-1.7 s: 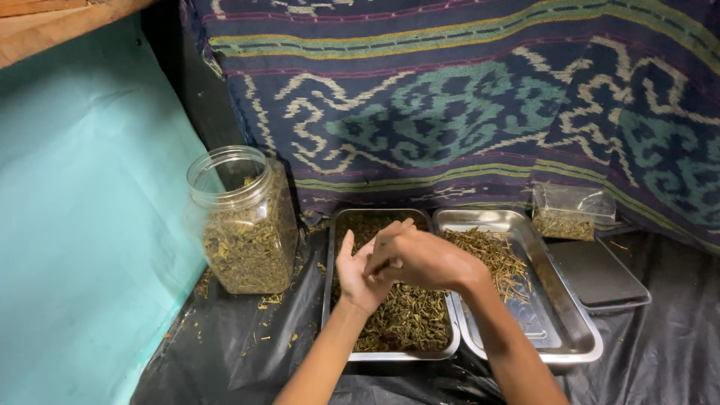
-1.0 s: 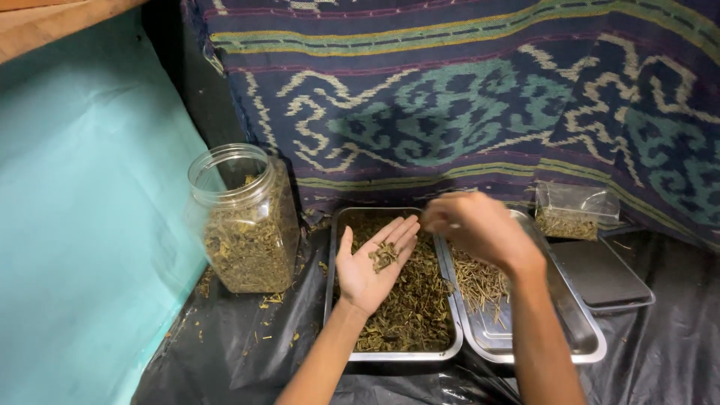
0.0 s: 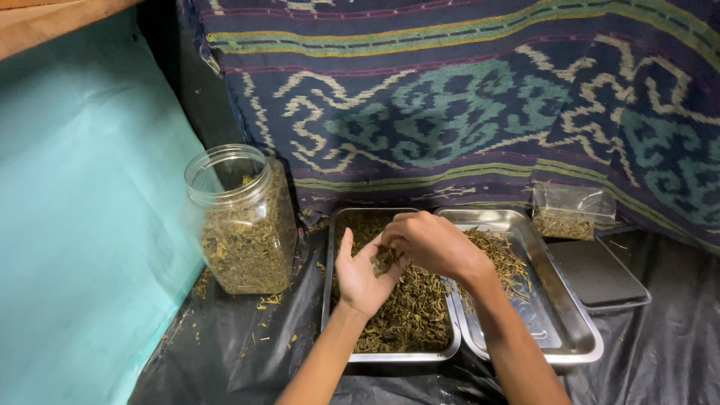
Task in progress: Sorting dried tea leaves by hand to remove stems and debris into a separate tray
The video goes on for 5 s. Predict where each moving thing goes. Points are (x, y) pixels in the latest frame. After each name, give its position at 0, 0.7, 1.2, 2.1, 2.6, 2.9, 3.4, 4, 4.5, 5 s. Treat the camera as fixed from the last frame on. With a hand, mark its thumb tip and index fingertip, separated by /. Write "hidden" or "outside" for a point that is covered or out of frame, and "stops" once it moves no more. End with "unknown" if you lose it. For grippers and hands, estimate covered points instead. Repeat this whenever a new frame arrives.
small handful of dried tea leaves: (384, 259) (384, 261) (387, 265) (380, 261) (371, 269) (373, 269) (369, 273) (373, 273) (370, 272) hidden
left hand: (344, 231)/(393, 230) (348, 226)/(403, 221) (349, 229)/(382, 242) (336, 230)/(391, 220) (334, 232)/(388, 220) (336, 230)/(393, 216) (330, 236)/(388, 223) (336, 231)/(397, 218) (332, 233)/(390, 219) (344, 232)/(345, 258)
right hand: (391, 247)/(388, 246) (472, 236)/(469, 228) (386, 252)/(386, 247) (392, 260)/(403, 259) (381, 255)/(378, 255) (393, 256)/(390, 250) (384, 268)/(383, 265) (470, 238)/(463, 231) (390, 255)/(377, 252) (427, 226)/(421, 225)

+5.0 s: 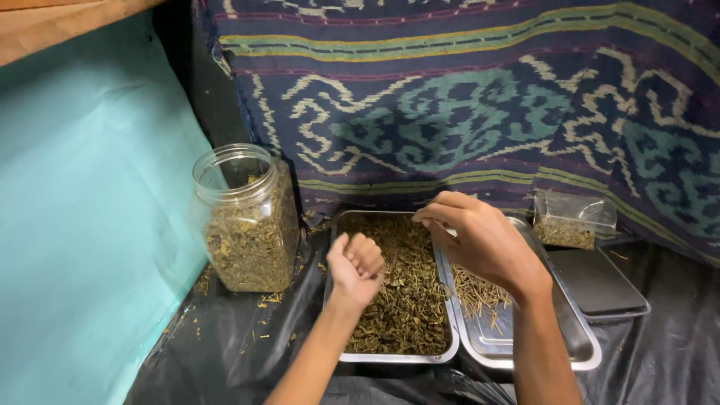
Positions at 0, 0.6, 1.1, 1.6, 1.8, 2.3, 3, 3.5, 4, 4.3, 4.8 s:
left hand: (346, 233)/(347, 259) (234, 114)/(233, 146) (316, 174)/(322, 176) (373, 280)/(371, 276) (374, 276)/(373, 269) (380, 272)/(376, 271) (386, 254)/(387, 254) (364, 275)/(362, 272) (374, 267)/(373, 266) (385, 270)/(385, 271) (359, 259)/(360, 252)
right hand: (429, 229)/(423, 228) (420, 237)/(410, 235) (417, 240)/(410, 235) (421, 235)/(411, 231) (423, 236)/(413, 236) (424, 237)/(416, 240) (407, 261)/(395, 264) (479, 247)/(469, 247) (442, 263)/(433, 263) (404, 273)/(391, 271) (468, 255)/(474, 251)

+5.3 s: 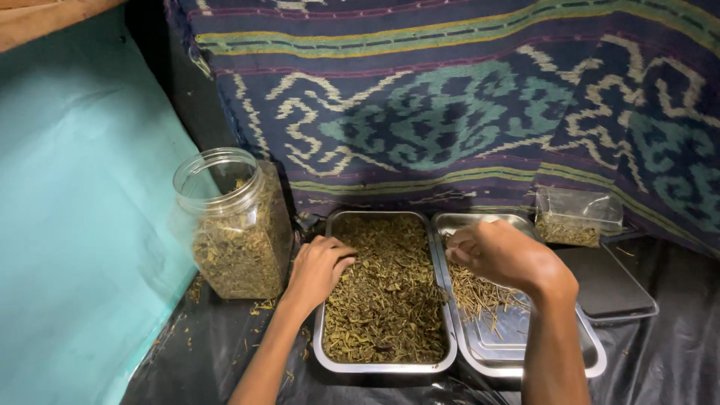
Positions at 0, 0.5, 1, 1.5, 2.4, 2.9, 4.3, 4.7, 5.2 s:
left hand: (350, 260)/(353, 256) (352, 264)/(354, 259) (354, 262)/(355, 260) (359, 273)/(352, 275) (388, 271)/(389, 271) (362, 256)/(363, 257) (383, 264)/(386, 264) (381, 259)/(380, 259) (355, 247)/(361, 245)
right hand: (454, 258)/(453, 251) (448, 263)/(437, 246) (444, 264)/(433, 242) (436, 267)/(429, 247) (390, 266)/(385, 268) (474, 245)/(461, 237) (401, 269)/(385, 271) (419, 261)/(407, 263) (476, 243)/(464, 237)

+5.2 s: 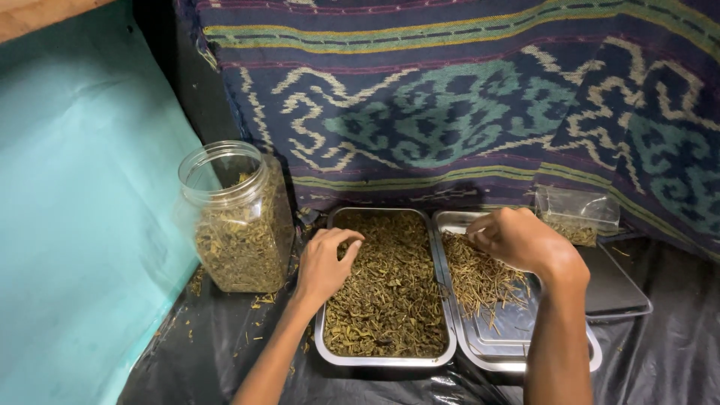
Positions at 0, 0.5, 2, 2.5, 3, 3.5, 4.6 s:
left hand: (356, 242)/(362, 241) (371, 285)/(370, 280) (357, 254)/(355, 253) (355, 274)/(350, 273) (380, 270)/(381, 270) (388, 272)/(390, 272) (345, 256)/(345, 248)
right hand: (477, 240)/(465, 234) (462, 247)/(453, 235) (465, 251)/(460, 241) (443, 252)/(439, 240) (406, 268)/(395, 262) (392, 274)/(382, 272) (467, 251)/(461, 241)

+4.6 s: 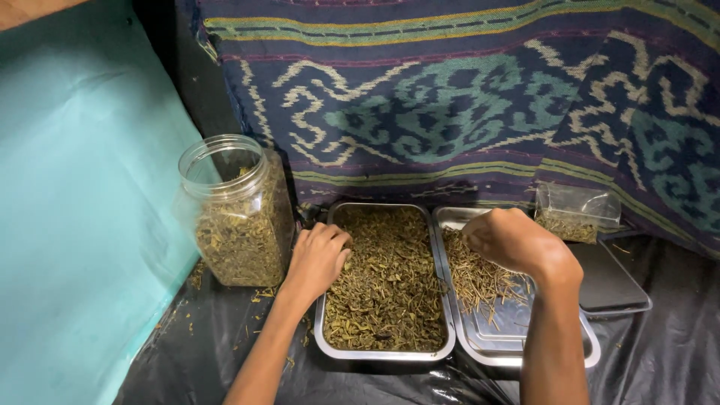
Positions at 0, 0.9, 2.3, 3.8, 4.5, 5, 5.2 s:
left hand: (347, 252)/(347, 243) (357, 258)/(357, 251) (382, 260)/(387, 235) (357, 259)/(359, 257) (360, 253)/(360, 252) (386, 255)/(387, 256) (387, 259)/(388, 259)
right hand: (470, 247)/(464, 237) (443, 251)/(436, 240) (396, 269)/(381, 267) (427, 255)/(413, 254) (423, 263)/(413, 253) (406, 262)/(399, 268) (400, 261)/(391, 265)

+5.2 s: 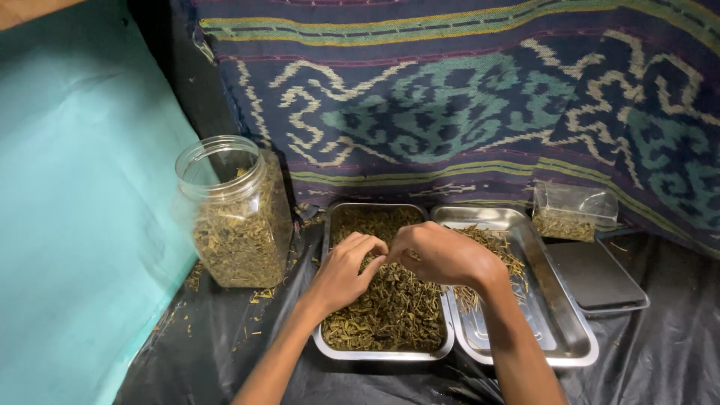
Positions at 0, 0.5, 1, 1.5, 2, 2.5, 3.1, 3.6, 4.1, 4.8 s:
left hand: (385, 258)/(387, 258) (382, 256)/(385, 256) (380, 250)/(382, 250) (381, 257)/(385, 254) (354, 257)/(353, 245) (367, 280)/(366, 276) (378, 261)/(379, 258) (368, 255)/(367, 253) (393, 279)/(409, 272) (403, 303)/(406, 294)
right hand: (399, 260)/(390, 265) (399, 262)/(392, 269) (414, 258)/(402, 260) (399, 262)/(386, 264) (467, 245)/(460, 236) (444, 247)/(439, 230) (435, 253)/(422, 242) (424, 254)/(418, 236) (427, 252)/(417, 236) (433, 247)/(422, 241)

